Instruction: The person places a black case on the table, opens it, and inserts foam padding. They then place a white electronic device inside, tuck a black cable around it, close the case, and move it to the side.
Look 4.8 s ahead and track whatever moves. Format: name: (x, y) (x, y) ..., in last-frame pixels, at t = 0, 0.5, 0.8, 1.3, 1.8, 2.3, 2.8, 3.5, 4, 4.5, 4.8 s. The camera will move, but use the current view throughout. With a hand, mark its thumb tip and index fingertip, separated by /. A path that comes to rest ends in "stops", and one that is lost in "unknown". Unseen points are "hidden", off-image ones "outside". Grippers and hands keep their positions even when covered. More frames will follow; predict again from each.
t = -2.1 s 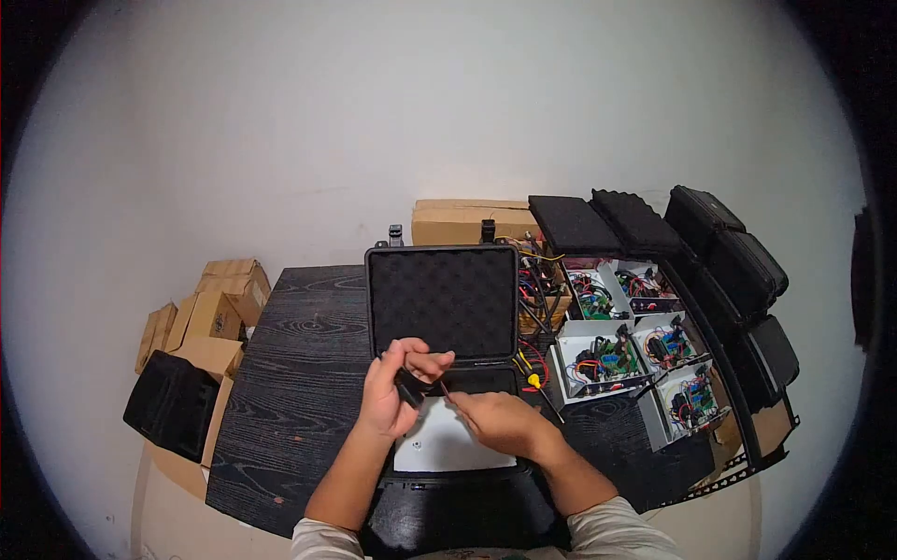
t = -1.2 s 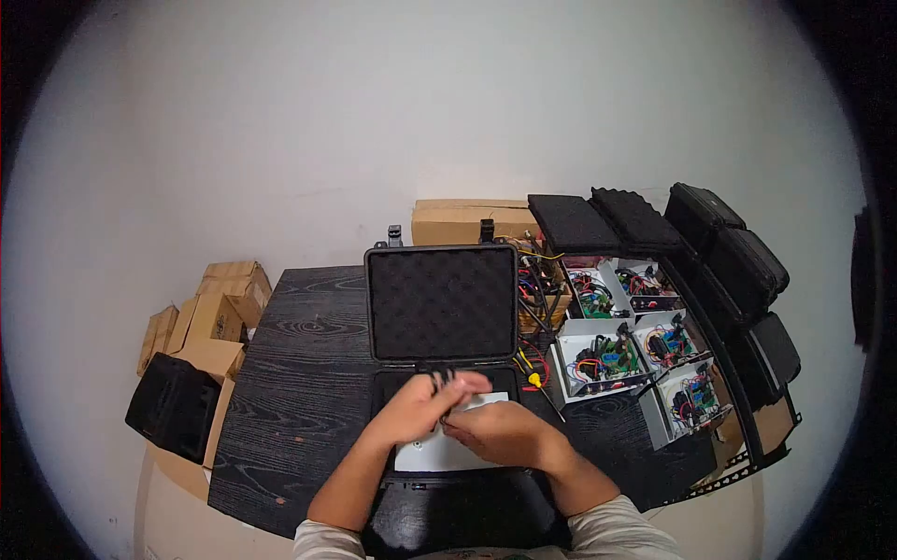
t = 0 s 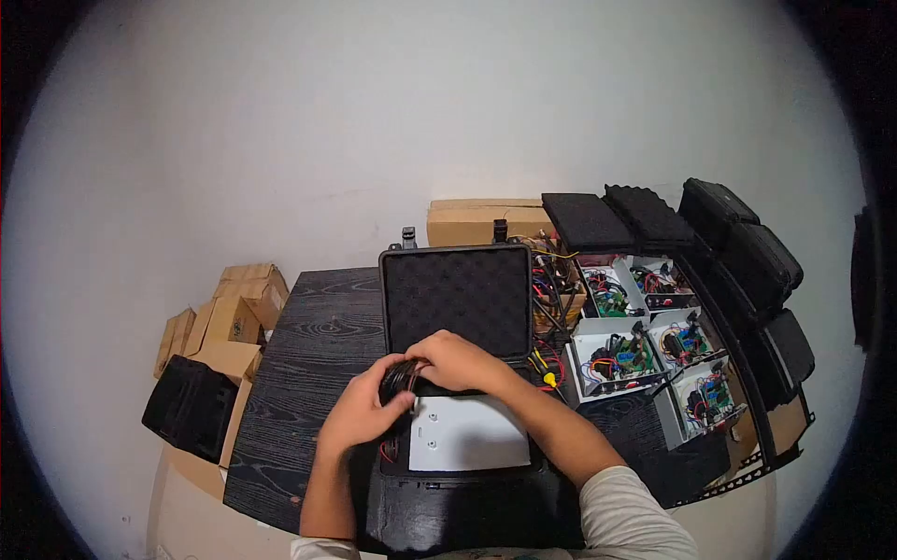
coiled black and red cable: (399, 385) (389, 398) (394, 404) (396, 408) (404, 405) (400, 418) (397, 427) (391, 442) stops
left hand: (414, 398)/(403, 356) (397, 402)/(383, 370) (404, 411)/(390, 380) (403, 410)/(398, 372) (412, 399)/(403, 391) (411, 386)/(415, 381) (418, 393)/(422, 381) (420, 380)/(429, 369) (391, 340)/(427, 349) (409, 354)/(436, 356) (422, 383)/(409, 377)
right hand: (419, 369)/(409, 360) (401, 383)/(394, 370) (402, 384)/(399, 378) (408, 386)/(405, 380) (460, 373)/(460, 361) (484, 389)/(475, 364) (476, 382)/(467, 378) (470, 400)/(455, 383) stops

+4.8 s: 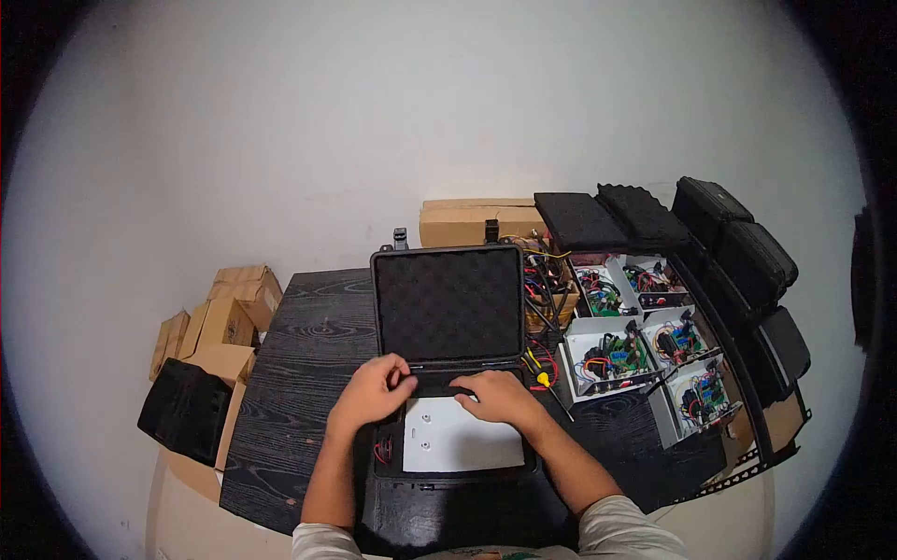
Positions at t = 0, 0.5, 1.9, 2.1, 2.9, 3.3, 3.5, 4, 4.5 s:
black cable with red and blue wire ends: hidden hidden (549, 325) (550, 324) (587, 294) (581, 295) (576, 306) (589, 289) (620, 277)
left hand: (414, 384)/(402, 379) (402, 400)/(392, 388) (406, 399)/(404, 387) (407, 401)/(403, 388) (414, 403)/(402, 389) stops
right hand: (459, 398)/(454, 384) (461, 390)/(457, 380) (531, 362)/(540, 357) (533, 344)/(541, 343) (578, 302)/(573, 305) (578, 311)/(580, 295) (571, 313)/(569, 305) (575, 319)/(578, 293) (626, 301)/(631, 275)

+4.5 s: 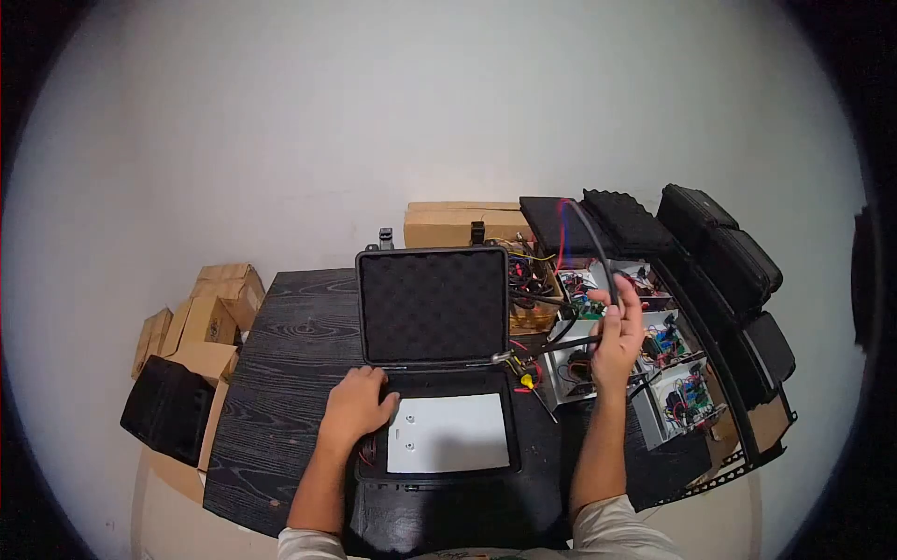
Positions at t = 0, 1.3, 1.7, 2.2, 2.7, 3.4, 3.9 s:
black cable with red and blue wire ends: (605, 280) (448, 398) (435, 382) stops
left hand: (398, 397)/(383, 381) (431, 393)/(437, 375) (419, 379)/(417, 371) (401, 385)/(401, 373) (387, 382)/(387, 373) (366, 375)/(370, 368) (378, 388)/(386, 384)
right hand: (611, 303)/(616, 278) (456, 427)/(435, 402) (456, 400)/(445, 378) (462, 384)/(451, 372) (478, 375)/(471, 369) stops

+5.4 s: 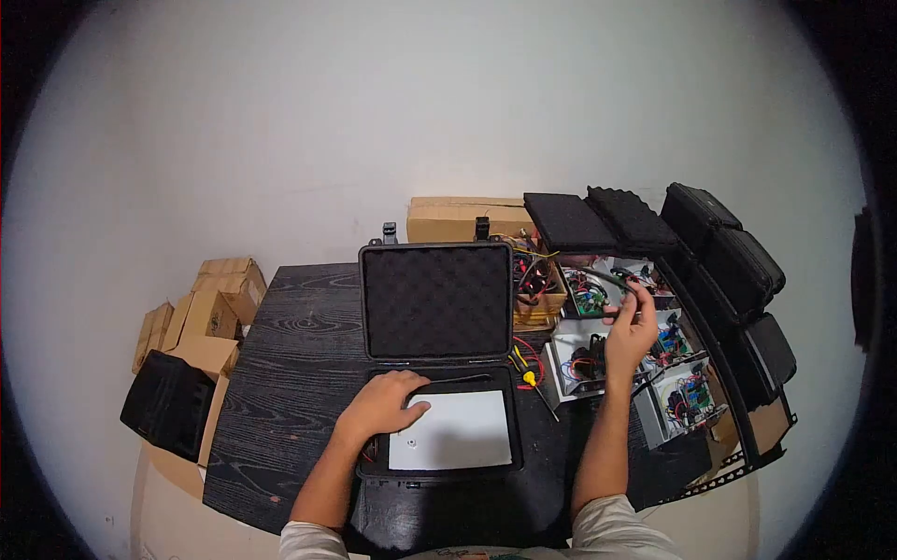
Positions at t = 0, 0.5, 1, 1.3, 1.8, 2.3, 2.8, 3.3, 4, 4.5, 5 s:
black cable with metal plug and red wire end: (614, 286) (541, 305) (462, 351) (457, 355) (453, 364) (455, 422) (438, 376) stops
left hand: (427, 406)/(426, 382) (424, 384)/(420, 340) (402, 358)/(412, 344) (402, 359)/(415, 348) (425, 386)/(435, 368) (447, 432)/(467, 419) (416, 380)/(423, 362) (398, 385)/(405, 375) (397, 385)/(401, 375) (388, 382)/(386, 368) (386, 380)/(386, 370)
right hand: (629, 295)/(626, 284) (574, 301)/(569, 291) (508, 327)/(499, 322) (494, 340)/(490, 336) (486, 351)/(486, 344) (468, 446)/(451, 423) (458, 380)/(446, 363) (472, 383)/(464, 370) (480, 374)/(472, 370) (481, 375)/(472, 368) (484, 373)/(480, 366)

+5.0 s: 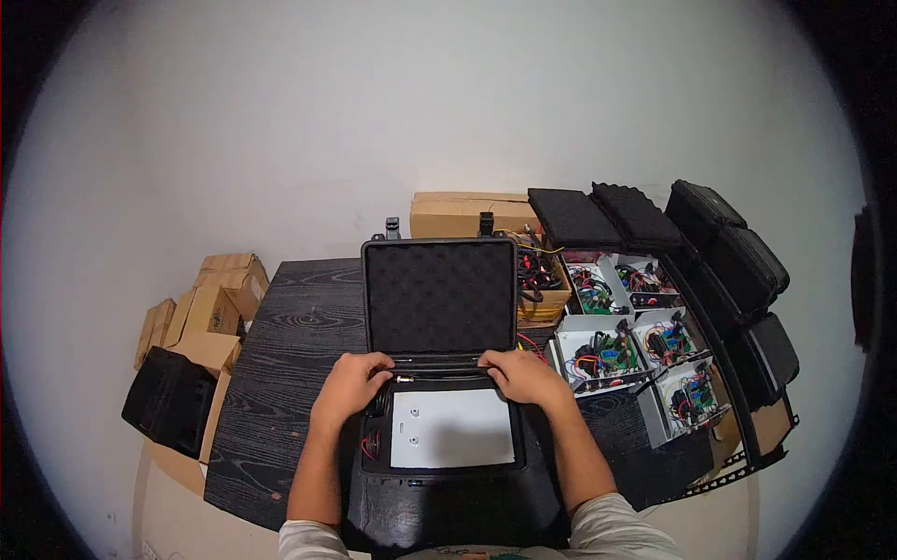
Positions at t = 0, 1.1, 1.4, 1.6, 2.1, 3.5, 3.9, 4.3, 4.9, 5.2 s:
black hard case: (440, 357) (440, 357) (441, 358) (443, 361) (443, 410) (443, 422) (423, 434) (372, 425) (333, 375) (305, 321)
left hand: (389, 376)/(389, 367) (413, 381)/(413, 375) (422, 377)/(418, 372) (373, 355)/(392, 357) (306, 407)/(348, 379) (403, 488)/(371, 427) (394, 520)/(359, 468) (395, 516)/(366, 479) (360, 439)/(332, 407) (334, 369)/(306, 336)
right hand: (488, 370)/(484, 363) (502, 330)/(517, 294) (506, 328)/(533, 285) (513, 330)/(540, 284) (537, 415)/(527, 363) (492, 489)/(506, 434) (493, 489)/(491, 434) (449, 431)/(459, 381) (441, 451)/(435, 410) (441, 447)/(433, 411)

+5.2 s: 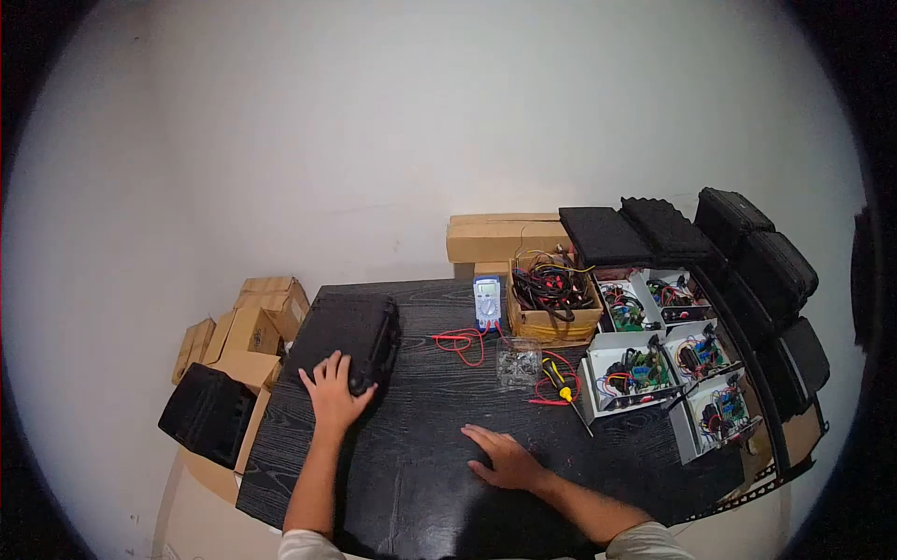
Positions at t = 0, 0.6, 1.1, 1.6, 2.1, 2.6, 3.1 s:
black hard case: (343, 343) (327, 300) stops
left hand: (371, 388)/(345, 358) (351, 330)/(330, 299) (350, 323)/(328, 292) (347, 324)/(326, 291) (407, 365)/(379, 332) (478, 439)/(468, 413) (480, 446)/(469, 416)
right hand: (472, 464)/(465, 429) (473, 465)/(465, 441) (473, 464)/(466, 446) (472, 465)/(467, 450) (474, 464)/(468, 451) (482, 465)/(476, 450) (619, 414)/(622, 338)

